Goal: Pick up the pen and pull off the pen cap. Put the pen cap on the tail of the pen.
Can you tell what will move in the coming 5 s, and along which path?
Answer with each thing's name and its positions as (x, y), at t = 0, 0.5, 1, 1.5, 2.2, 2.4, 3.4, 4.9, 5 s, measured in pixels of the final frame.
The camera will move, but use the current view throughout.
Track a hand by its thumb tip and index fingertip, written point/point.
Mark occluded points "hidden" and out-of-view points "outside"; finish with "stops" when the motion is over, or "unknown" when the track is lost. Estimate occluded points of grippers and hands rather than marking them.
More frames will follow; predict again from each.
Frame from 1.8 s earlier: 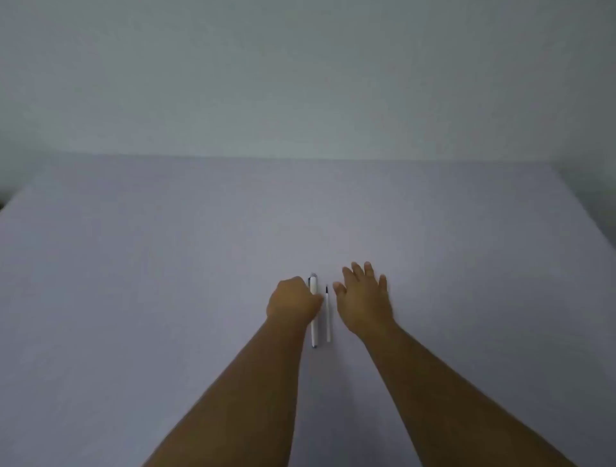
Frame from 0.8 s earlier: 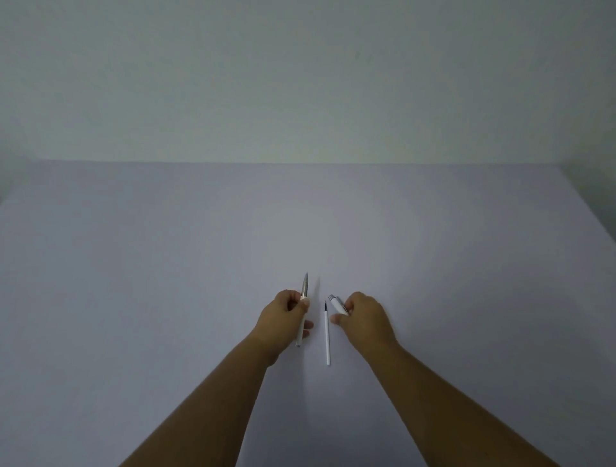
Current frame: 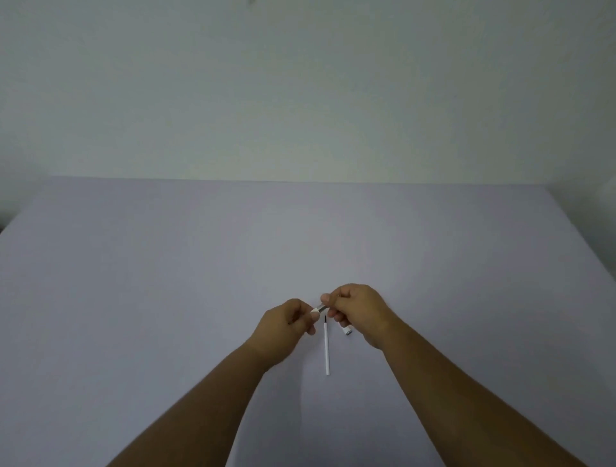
silver pen tip section: (324, 307) (321, 315) (332, 312) (334, 314) (331, 309) (344, 306) (358, 325) (352, 325) (352, 325)
clear pen refill with dark ink: hidden hidden hidden hidden hidden hidden (320, 309) (365, 336) (365, 335)
left hand: (316, 310)/(314, 320) (310, 318)/(316, 324) (314, 315)/(315, 326) (317, 314)/(319, 327) (316, 308)/(318, 322) (320, 308)/(321, 322) (306, 310)/(317, 312) (304, 319)/(316, 318) (304, 319)/(317, 317)
right hand: (322, 295)/(324, 305) (319, 305)/(321, 316) (322, 313)/(325, 313) (332, 309)/(331, 309) (325, 302)/(330, 305) (331, 309)/(332, 298) (363, 327)/(361, 324) (362, 318)/(363, 324) (363, 317)/(365, 322)

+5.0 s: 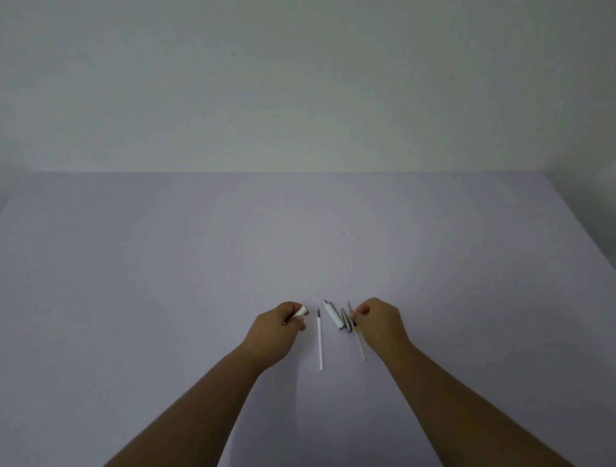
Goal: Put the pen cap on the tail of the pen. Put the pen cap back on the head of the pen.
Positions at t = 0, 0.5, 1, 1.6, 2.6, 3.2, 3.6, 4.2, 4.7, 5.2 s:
white pen barrel: (297, 314) (289, 316) (302, 327) (312, 322) (307, 322) (315, 317) (317, 313) (317, 304) stops
silver pen tip section: (346, 320) (346, 320) (346, 320) (346, 320) (351, 284) (332, 298) (337, 301) (337, 299) (339, 298) (343, 301)
white pen refill: (321, 340) (314, 335) (328, 298) (322, 311) (317, 310) hidden hidden hidden hidden hidden
clear pen refill with dark ink: (357, 331) (370, 333) stops
left hand: (296, 314)/(309, 312) (293, 317)/(292, 312) (306, 329)/(307, 324) (316, 325)/(316, 322) (315, 322)/(323, 309) (319, 319)/(318, 314) (320, 312)/(322, 314) (321, 304)/(324, 308) stops
right hand: (357, 311)/(359, 315) (320, 338)/(322, 340) (333, 297)/(327, 300) (333, 293)/(330, 300) (352, 282)/(348, 284) (331, 302)/(328, 295) (330, 295)/(333, 300) (332, 280)/(336, 296) (333, 281)/(338, 299) (341, 285)/(342, 305)

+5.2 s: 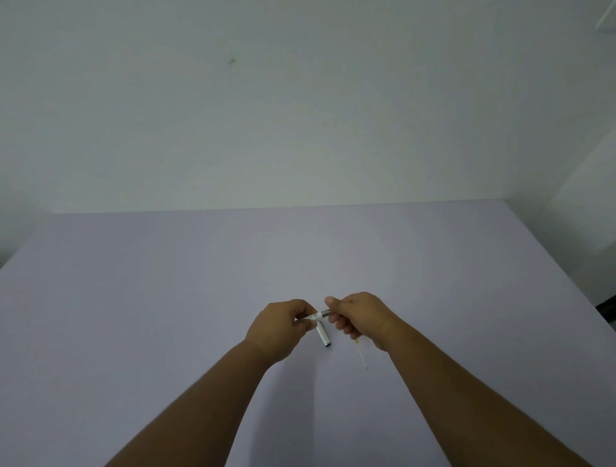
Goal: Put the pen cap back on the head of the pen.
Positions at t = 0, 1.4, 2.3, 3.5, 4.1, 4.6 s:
white pen barrel: (309, 318) (316, 318) (302, 335) (313, 347) (317, 352) (318, 353)
white pen cap with clip: (323, 333) (323, 333) (320, 314) (313, 308) (319, 315) (315, 315)
silver pen tip section: (328, 312) (332, 315) (303, 301) hidden hidden hidden
clear pen refill with dark ink: (357, 341) (357, 341) hidden hidden (329, 340) (330, 339)
left hand: (313, 318)/(314, 318) (319, 315)/(319, 317) (305, 320)/(308, 323) (315, 333)/(314, 326) (319, 337)/(315, 333) (317, 337)/(313, 334)
right hand: (325, 299)/(327, 316) (329, 311)/(332, 317) (320, 304)/(323, 311) (350, 317)/(356, 325) (329, 332)/(332, 336) (328, 329)/(333, 335)

